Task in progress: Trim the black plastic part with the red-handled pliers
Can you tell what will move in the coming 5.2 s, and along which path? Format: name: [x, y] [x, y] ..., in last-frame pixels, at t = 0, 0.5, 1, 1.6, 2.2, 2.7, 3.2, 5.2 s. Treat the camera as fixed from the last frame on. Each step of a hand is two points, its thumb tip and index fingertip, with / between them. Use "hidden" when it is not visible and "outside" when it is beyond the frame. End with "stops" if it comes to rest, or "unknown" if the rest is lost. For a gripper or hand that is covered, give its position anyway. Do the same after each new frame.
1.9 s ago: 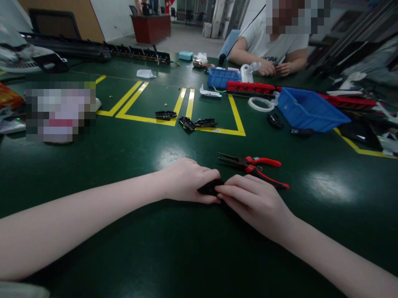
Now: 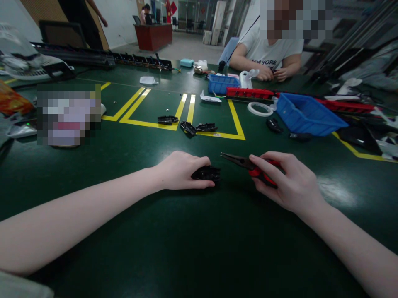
red-handled needle-nose pliers: [255, 166] [252, 172] [259, 175] [247, 178] [245, 178] [245, 180] stops
right hand: [258, 175]/[250, 154] [257, 180]/[263, 155] [257, 183]/[257, 158] [249, 186]/[244, 163] [247, 185]/[243, 165] [245, 188]/[245, 170] [246, 187]/[244, 171] [242, 190]/[240, 173]

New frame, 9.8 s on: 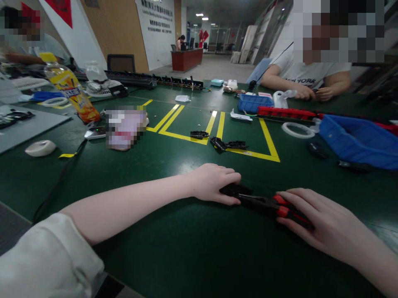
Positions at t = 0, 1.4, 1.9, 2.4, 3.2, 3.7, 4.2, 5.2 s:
red-handled needle-nose pliers: [279, 206] [280, 205] [299, 204] [280, 205] [279, 208] stops
left hand: [239, 204]/[234, 187] [238, 203]/[235, 188] [238, 203]/[236, 189] [238, 202]/[236, 189] [238, 203]/[237, 189] [237, 203]/[236, 189] [236, 202]/[246, 186] [238, 203]/[244, 188]
right hand: [282, 216]/[276, 197] [287, 214]/[278, 193] [295, 212]/[292, 183] [286, 211]/[274, 189] [280, 217]/[274, 198] [284, 216]/[275, 203] [277, 222]/[275, 203] [281, 221]/[277, 203]

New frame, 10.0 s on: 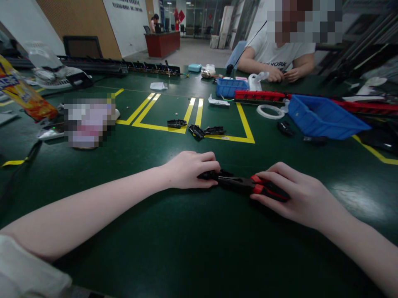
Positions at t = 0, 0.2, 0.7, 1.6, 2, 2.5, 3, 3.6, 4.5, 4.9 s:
left hand: [214, 182]/[216, 172] [215, 181]/[217, 172] [214, 181]/[224, 170] [214, 181]/[224, 172] [214, 181]/[224, 178] [214, 181]/[223, 176] [214, 181]/[224, 176] [214, 181]/[227, 170] [215, 181]/[222, 169] [215, 181]/[223, 168]

